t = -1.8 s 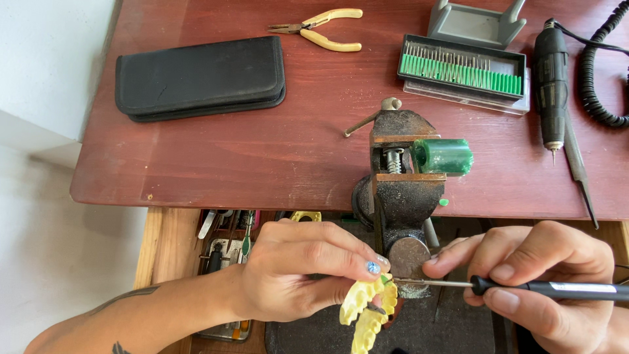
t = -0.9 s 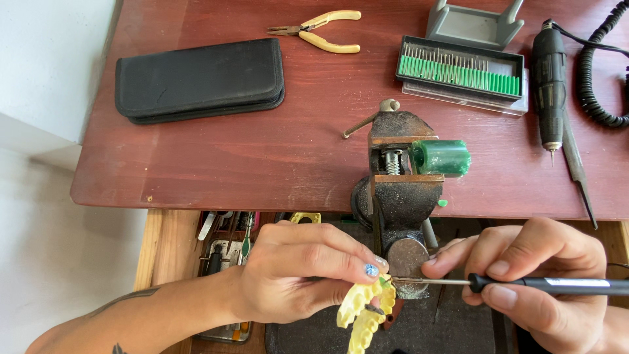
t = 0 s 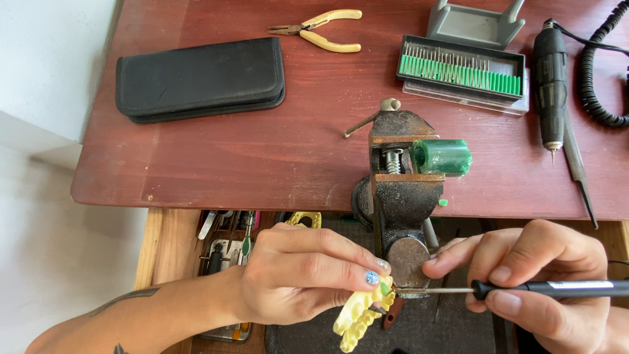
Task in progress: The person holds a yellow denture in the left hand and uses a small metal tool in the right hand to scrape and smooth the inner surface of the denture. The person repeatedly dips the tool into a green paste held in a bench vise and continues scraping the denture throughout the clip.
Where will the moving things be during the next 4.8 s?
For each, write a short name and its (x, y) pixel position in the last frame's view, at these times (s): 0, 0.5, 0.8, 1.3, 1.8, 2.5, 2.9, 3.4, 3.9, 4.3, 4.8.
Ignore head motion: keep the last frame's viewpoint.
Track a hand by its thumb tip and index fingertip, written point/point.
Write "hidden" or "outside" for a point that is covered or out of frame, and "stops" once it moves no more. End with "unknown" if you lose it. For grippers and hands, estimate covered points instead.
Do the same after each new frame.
black-handled metal wax tool: (511, 289) (511, 289) (518, 286) (589, 186) (578, 185) (576, 185) (577, 183) (577, 183) (575, 183) (532, 276) (511, 276)
left hand: (359, 296)/(374, 281) (359, 295)/(373, 281) (357, 296)/(371, 280) (361, 283)/(366, 267) (360, 288)/(366, 264) (367, 292)/(367, 258) (364, 291)/(364, 249) (364, 289)/(362, 258) (363, 288)/(361, 258) (364, 285)/(362, 256) (362, 285)/(365, 254)
right hand: (500, 300)/(508, 288) (497, 300)/(507, 288) (512, 298)/(517, 285) (591, 192)/(603, 185) (575, 190)/(588, 181) (576, 189)/(589, 180) (574, 188)/(588, 178) (579, 189)/(587, 180) (577, 189)/(587, 179) (527, 281)/(533, 266) (492, 284)/(503, 273)

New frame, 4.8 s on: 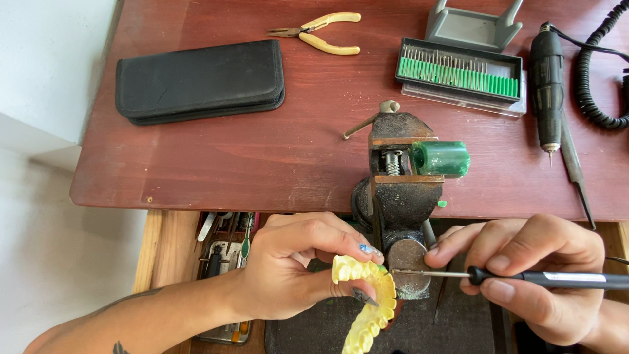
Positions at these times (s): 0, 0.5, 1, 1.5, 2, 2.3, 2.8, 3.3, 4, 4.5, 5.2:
left hand: (362, 286)/(365, 255) (359, 287)/(364, 255) (365, 282)/(367, 261) (355, 287)/(365, 269) (354, 289)/(367, 274) (354, 289)/(367, 274) (350, 291)/(366, 275) (354, 296)/(368, 277) stops

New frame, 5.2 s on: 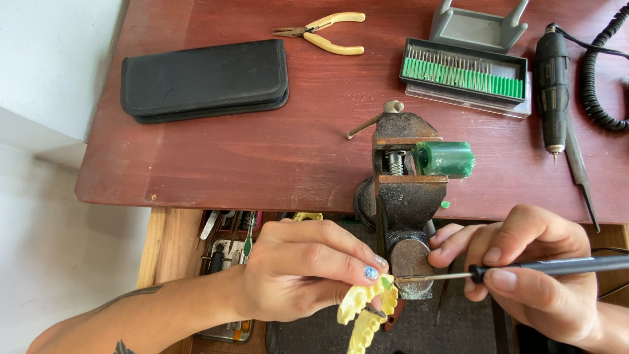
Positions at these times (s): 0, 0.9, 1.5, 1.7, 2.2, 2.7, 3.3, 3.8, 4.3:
black-handled metal wax tool: (511, 270) (512, 273) (567, 236) (571, 212) (573, 198) (574, 196) (573, 197) (552, 262) (519, 278)
left hand: (356, 295)/(370, 277) (356, 294)/(370, 279) (360, 281)/(362, 265) (366, 288)/(364, 263) (362, 284)/(363, 256) (362, 280)/(359, 242) (362, 279)/(360, 242) (358, 278)/(360, 240) (363, 273)/(366, 242)
right hand: (496, 275)/(499, 266) (496, 279)/(500, 269) (577, 247)/(580, 230) (581, 222)/(587, 208) (577, 206)/(587, 192) (575, 205)/(593, 188) (575, 204)/(588, 190) (559, 272)/(569, 250) (502, 288)/(512, 276)

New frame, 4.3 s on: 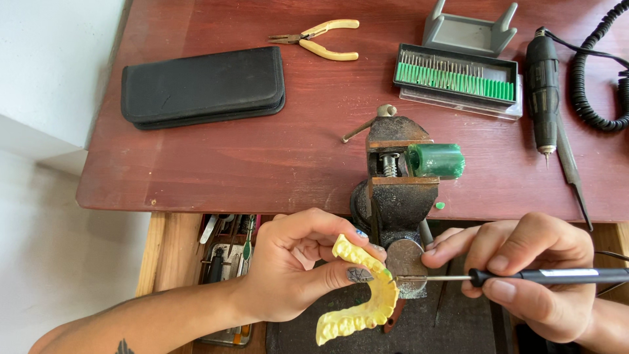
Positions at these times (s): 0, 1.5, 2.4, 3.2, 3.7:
black-handled metal wax tool: (511, 276) (511, 270) (511, 267) (566, 191) (564, 191)
right hand: (495, 286)/(504, 274) (495, 278)/(506, 267) (496, 275)/(505, 264) (578, 198)/(583, 189) (568, 196)/(578, 187)

